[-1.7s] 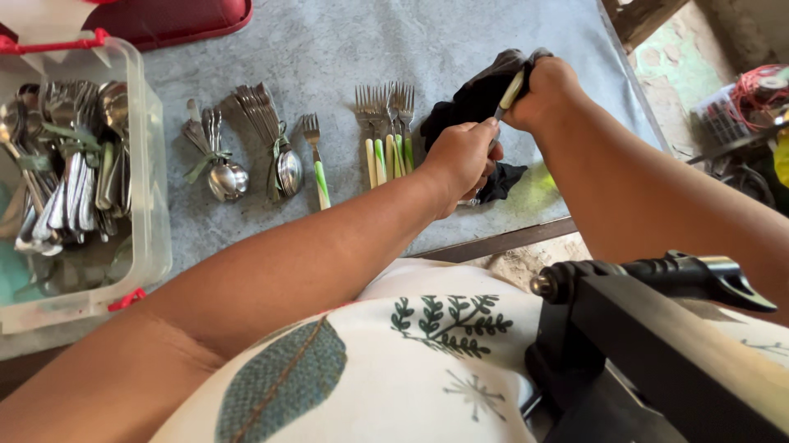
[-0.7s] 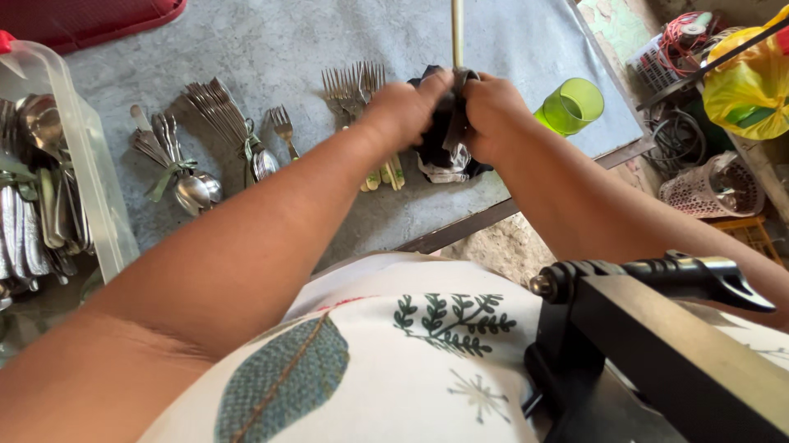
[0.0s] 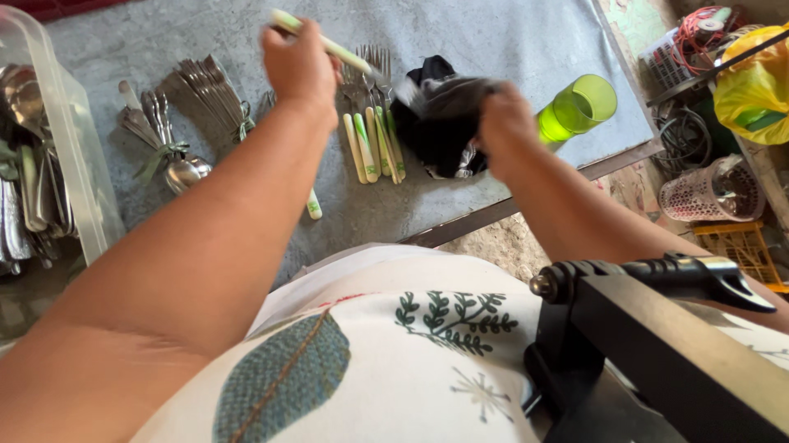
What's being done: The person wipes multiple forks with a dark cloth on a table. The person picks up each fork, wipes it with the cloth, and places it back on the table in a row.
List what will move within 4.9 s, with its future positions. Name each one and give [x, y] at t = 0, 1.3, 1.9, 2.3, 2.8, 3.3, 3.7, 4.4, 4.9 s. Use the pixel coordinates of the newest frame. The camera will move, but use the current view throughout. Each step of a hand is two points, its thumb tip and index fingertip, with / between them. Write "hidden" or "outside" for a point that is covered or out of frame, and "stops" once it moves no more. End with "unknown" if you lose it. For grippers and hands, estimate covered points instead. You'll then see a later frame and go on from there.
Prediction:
fork with green and cream handle: [349, 59] [388, 98] stops
fork with green and cream handle: [311, 199] [303, 165] [449, 99] [460, 109] [461, 108] [458, 115] [462, 127] [455, 125] [473, 139]
black and grey cloth: [444, 117] [454, 120] [454, 119] [461, 113] [463, 111] [460, 109] [454, 106] [448, 105] [459, 109]
left hand: [311, 20]/[311, 28] [313, 147]/[301, 118] [457, 108]/[434, 106] [466, 119]/[445, 127] [463, 123]/[443, 131] [466, 121]/[446, 132] [464, 140]/[441, 148] [461, 134]/[441, 145] [477, 151]/[453, 163]
right hand: [491, 100]/[477, 86] [497, 63]/[473, 65] [470, 78]/[451, 72] [489, 71]/[477, 73] [505, 79]/[485, 77] [486, 84]/[468, 81] [493, 96]/[485, 92] [478, 91]/[460, 86] [511, 96]/[500, 94]

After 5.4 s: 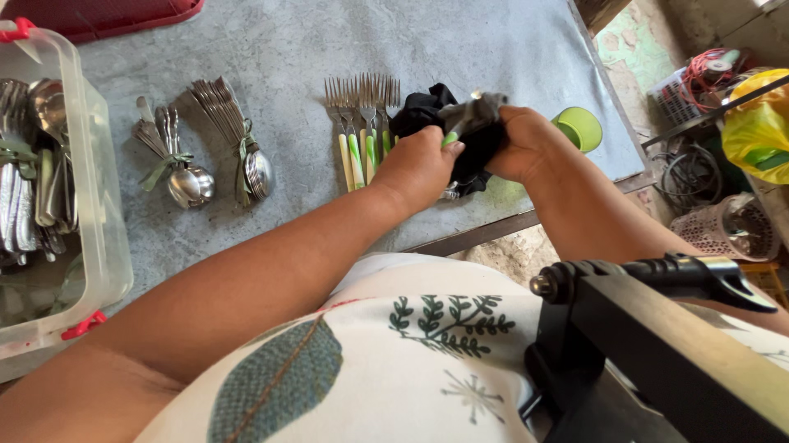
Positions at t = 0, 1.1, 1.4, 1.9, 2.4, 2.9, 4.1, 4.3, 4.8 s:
fork with green and cream handle: [454, 134] [449, 149] [455, 155] [466, 127] [463, 127] [426, 139] [434, 163] [435, 162] [398, 146]
black and grey cloth: [459, 129] [419, 138] [418, 144] [425, 143] [436, 178] [424, 193] [422, 188] stops
left hand: [462, 143]/[440, 155] [454, 157]/[440, 168] [464, 167]/[444, 176] [469, 173]/[453, 187] [439, 119]/[424, 126] [435, 110]/[422, 122] [407, 101]/[422, 115] [397, 102]/[412, 116] [364, 99]/[379, 108]
right hand: [490, 105]/[474, 101] [451, 136]/[438, 134] [461, 143]/[451, 130] [476, 114]/[456, 116] [463, 107]/[447, 118] [427, 138]/[415, 150] [430, 138]/[404, 154] [424, 147]/[401, 159] [412, 160]/[395, 172]

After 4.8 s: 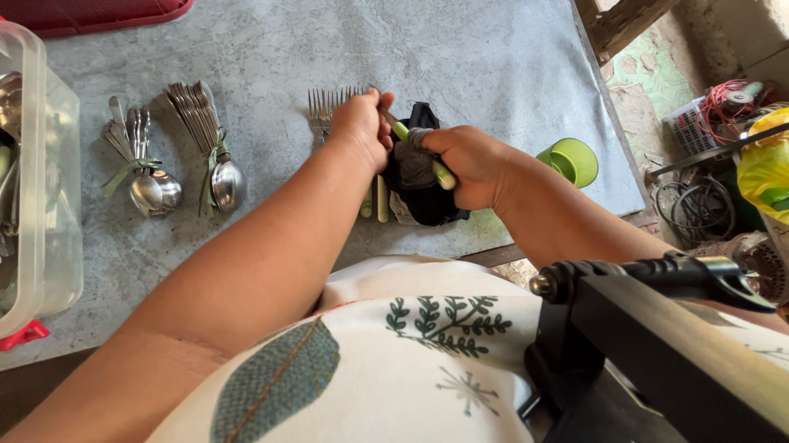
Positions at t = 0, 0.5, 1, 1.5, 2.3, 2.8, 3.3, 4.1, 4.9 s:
fork with green and cream handle: [404, 134] [390, 126] [410, 91] [481, 115] [448, 74] [469, 105] [480, 117] [467, 134] [447, 123]
black and grey cloth: [422, 172] [417, 170] [439, 157] [475, 151] [462, 143] [458, 164] [476, 144] [484, 150] [446, 131]
left hand: [373, 90]/[387, 98] [351, 84]/[369, 91] [369, 69]/[380, 76] [452, 123]/[462, 120] [438, 110]/[453, 123] [456, 125]/[467, 142] [472, 135]/[483, 148] [453, 149]/[460, 163] [448, 149]/[442, 155]
right hand: [417, 145]/[401, 156] [414, 144]/[404, 156] [481, 88]/[464, 92] [555, 72]/[539, 79] [507, 88]/[477, 74] [470, 96]/[460, 110] [511, 81]/[499, 84] [526, 96]/[510, 100] [458, 131]/[447, 124]

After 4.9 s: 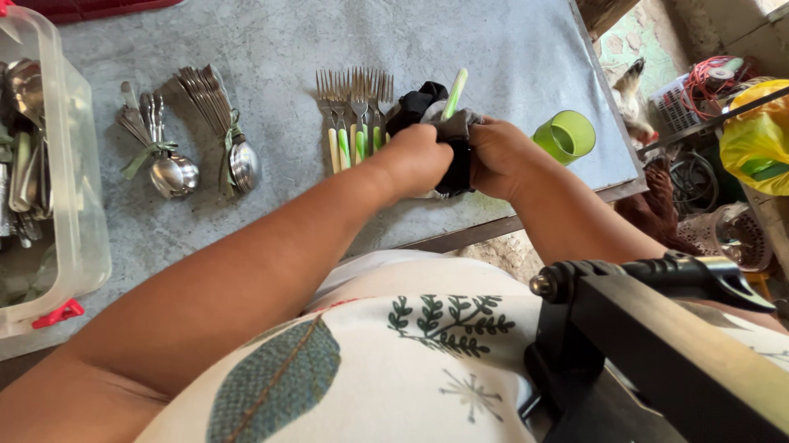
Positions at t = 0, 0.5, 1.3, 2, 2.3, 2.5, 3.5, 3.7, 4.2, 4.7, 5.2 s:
fork with green and cream handle: [445, 121] [440, 132] [448, 141] [456, 151] [459, 126] [454, 116] [454, 122] [454, 127] [465, 134] [461, 103] [455, 94]
black and grey cloth: [444, 129] [443, 124] [456, 124] [473, 127] [477, 123] [472, 120] [472, 132] [474, 129] [482, 134] [474, 116] [466, 123]
left hand: [445, 148]/[440, 154] [433, 165]/[430, 167] [433, 169]/[431, 168] [443, 172]/[437, 174] [452, 146]/[461, 161] [448, 137]/[463, 146] [449, 133]/[465, 136] [450, 138]/[468, 138] [465, 145]/[463, 150] [452, 144]/[463, 153] [450, 141]/[454, 148]
right hand: [456, 129]/[445, 121] [450, 128]/[438, 124] [465, 109]/[458, 107] [498, 95]/[489, 98] [502, 77]/[479, 73] [484, 83]/[460, 76] [486, 84]/[464, 88] [491, 83]/[468, 83] [518, 85]/[498, 81] [489, 65]/[480, 56] [465, 89]/[464, 65]

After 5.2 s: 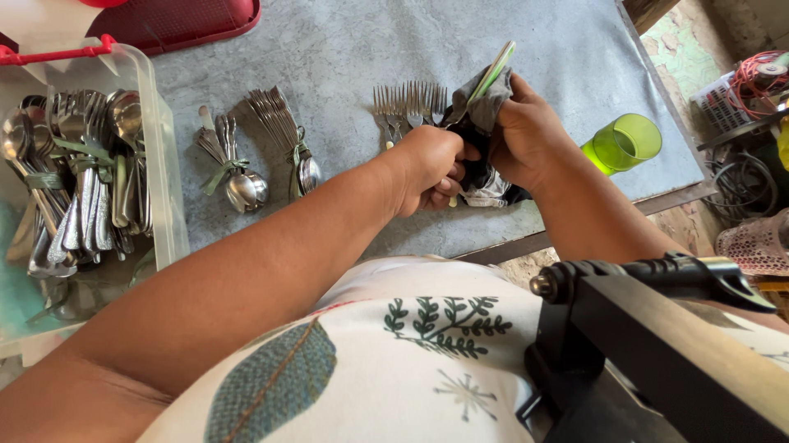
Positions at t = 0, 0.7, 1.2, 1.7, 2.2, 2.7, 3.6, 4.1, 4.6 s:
fork with green and cream handle: [470, 105] [475, 132] [477, 141] [478, 133] [455, 112] [458, 108] [472, 136] [489, 150] [513, 143]
black and grey cloth: [482, 133] [486, 133] [485, 134] [493, 134] [462, 139] [469, 136] [460, 129] [484, 128] [503, 117]
left hand: [466, 152]/[469, 158] [463, 171]/[479, 179] [466, 178]/[477, 186] [468, 137]/[466, 173] [453, 133]/[455, 164] [454, 132]/[466, 146] [469, 156]/[477, 171] [479, 167]/[484, 188] [504, 159]/[507, 183]
right hand: [480, 100]/[479, 76] [512, 83]/[511, 80] [528, 82]/[521, 83] [539, 76]/[517, 73] [460, 93]/[449, 96] [467, 101]/[451, 97] [493, 103]/[484, 96] [560, 68]/[542, 74] [579, 63]/[560, 53]

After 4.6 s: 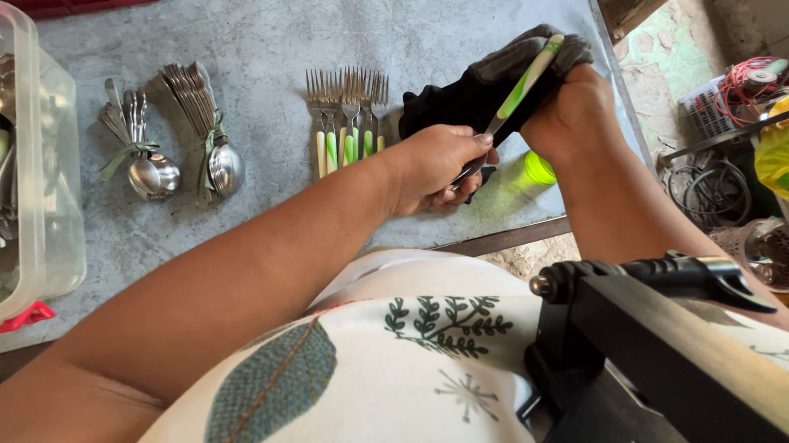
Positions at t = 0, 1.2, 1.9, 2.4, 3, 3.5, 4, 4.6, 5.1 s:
fork with green and cream handle: [497, 124] [390, 124] [421, 149] [437, 128] [435, 132] [409, 101] [442, 125] stops
black and grey cloth: [487, 98] [433, 158] [438, 153] [442, 139] [444, 131] [446, 140] [455, 120] [460, 125] [438, 118]
left hand: [488, 139]/[491, 164] [354, 98]/[360, 114] [434, 129]/[438, 164] [427, 140]/[440, 172] [423, 142]/[438, 174] [404, 118]/[427, 144] [427, 141]/[442, 174] [430, 136]/[443, 168] [431, 133]/[446, 164]
right hand: [563, 45]/[545, 33] [457, 146]/[448, 142] [432, 112]/[416, 118] [469, 94]/[450, 86] [473, 89]/[466, 87] [468, 73]/[429, 101] [487, 69]/[473, 62] [477, 78]/[462, 71] [457, 106]/[437, 102]

